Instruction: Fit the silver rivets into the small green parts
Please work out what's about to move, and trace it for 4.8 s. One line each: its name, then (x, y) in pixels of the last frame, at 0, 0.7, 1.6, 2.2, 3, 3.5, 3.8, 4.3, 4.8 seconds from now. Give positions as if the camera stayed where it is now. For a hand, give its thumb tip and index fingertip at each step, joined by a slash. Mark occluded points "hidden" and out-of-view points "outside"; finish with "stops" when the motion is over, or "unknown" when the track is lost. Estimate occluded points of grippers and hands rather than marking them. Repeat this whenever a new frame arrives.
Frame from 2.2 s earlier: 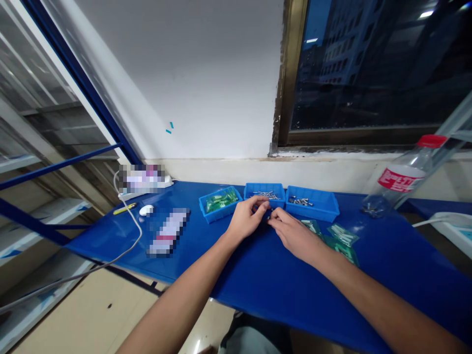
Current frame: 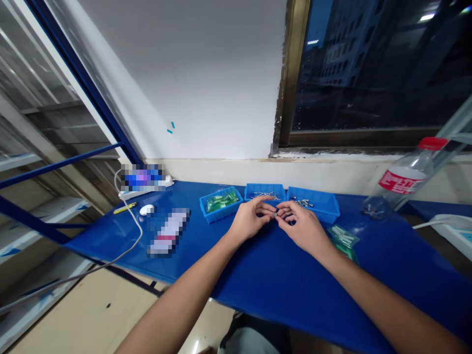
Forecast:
left hand: (274, 219)/(275, 200) (273, 224)/(279, 217) (265, 222)/(283, 222) (273, 228)/(284, 227) (274, 212)/(278, 199) (275, 217)/(282, 199) (276, 215)/(279, 208) (278, 214)/(277, 196) (274, 219)/(277, 206)
right hand: (278, 217)/(276, 210) (295, 204)/(293, 193) (288, 208)/(287, 199) (287, 209)/(286, 200) (279, 213)/(273, 213) (280, 213)/(276, 213) (280, 211)/(277, 212) (283, 213)/(277, 211) (279, 213)/(275, 210)

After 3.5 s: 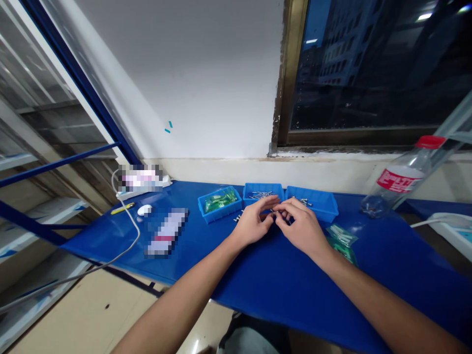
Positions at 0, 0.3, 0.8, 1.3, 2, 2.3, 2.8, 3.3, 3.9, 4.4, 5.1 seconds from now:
left hand: (273, 217)/(281, 198) (274, 215)/(278, 208) (276, 213)/(276, 195) (273, 218)/(276, 205) (275, 212)/(272, 204) (270, 205)/(274, 208) (266, 199)/(271, 206) (269, 202)/(274, 210) (274, 217)/(283, 212) (274, 214)/(277, 204) (279, 214)/(278, 219)
right hand: (278, 213)/(274, 212) (278, 211)/(276, 211) (282, 212)/(276, 211) (277, 213)/(274, 210) (279, 211)/(279, 204) (296, 201)/(291, 197) (273, 232)/(265, 237) (282, 222)/(269, 224) (280, 210)/(280, 211) (281, 211)/(276, 209) (281, 215)/(277, 216)

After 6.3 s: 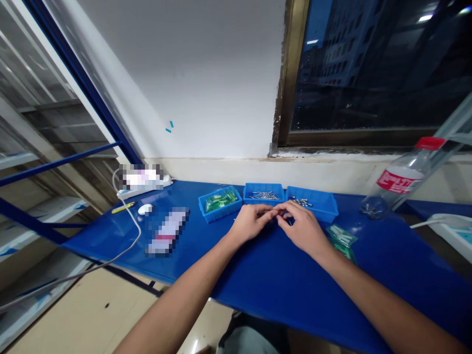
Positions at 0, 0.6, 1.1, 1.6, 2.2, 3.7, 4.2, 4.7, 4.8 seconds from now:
left hand: (277, 213)/(279, 214) (271, 215)/(276, 199) (265, 219)/(273, 216) (275, 215)/(273, 202) (281, 215)/(280, 211) (272, 221)/(275, 217) (269, 219)/(275, 209) (272, 217)/(275, 214) (271, 219)/(274, 215)
right hand: (280, 216)/(274, 214) (280, 216)/(276, 211) (296, 203)/(294, 193) (280, 215)/(271, 210) (281, 216)/(274, 216) (278, 215)/(275, 213) stops

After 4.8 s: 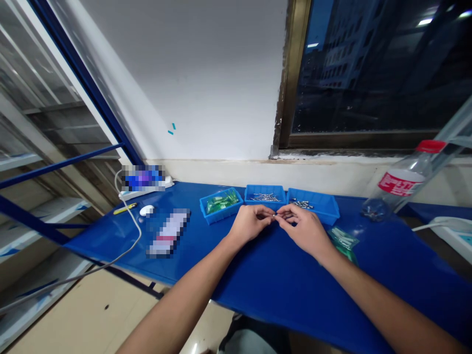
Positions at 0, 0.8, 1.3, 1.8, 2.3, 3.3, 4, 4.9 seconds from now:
left hand: (272, 221)/(275, 216) (272, 222)/(278, 218) (265, 208)/(275, 202) (266, 201)/(273, 205) (270, 206)/(275, 208) (277, 213)/(278, 210) (271, 220)/(275, 211) (276, 226)/(276, 216)
right hand: (278, 218)/(277, 215) (288, 211)/(281, 206) (267, 237)/(260, 226) (269, 234)/(262, 237) (277, 219)/(268, 219) (282, 214)/(278, 211) (279, 219)/(276, 215) (296, 204)/(293, 200)

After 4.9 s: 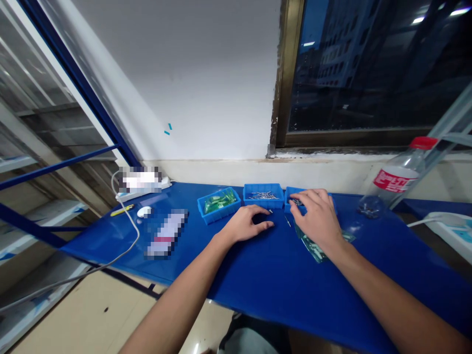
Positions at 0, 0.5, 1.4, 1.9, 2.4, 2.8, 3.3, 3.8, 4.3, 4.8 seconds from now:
left hand: (273, 225)/(273, 215) (269, 226)/(284, 227) (272, 216)/(270, 211) (276, 215)/(271, 206) (277, 215)/(278, 215) (272, 215)/(273, 210) (274, 215)/(275, 210) (272, 218)/(275, 214) (272, 216)/(271, 212) (267, 224)/(270, 223)
right hand: (293, 202)/(290, 198) (289, 206)/(286, 203) (279, 212)/(272, 209) (278, 217)/(271, 215) (281, 213)/(277, 212) (277, 215)/(272, 215) (279, 214)/(273, 212) (276, 214)/(276, 212) (279, 216)/(274, 214) (300, 201)/(297, 195)

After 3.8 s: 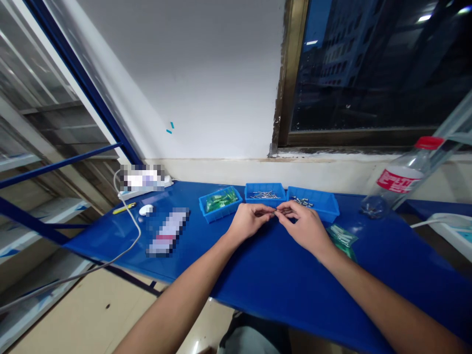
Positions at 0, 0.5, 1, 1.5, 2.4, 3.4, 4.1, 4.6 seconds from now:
left hand: (274, 217)/(277, 213) (274, 215)/(273, 211) (268, 224)/(272, 222) (274, 219)/(275, 206) (276, 217)/(277, 215) stops
right hand: (278, 214)/(277, 212) (280, 215)/(276, 213) (302, 201)/(299, 195) (280, 217)/(268, 215) (279, 217)/(274, 218) (280, 218)/(274, 217) (279, 216)/(274, 216) (276, 216)/(274, 216)

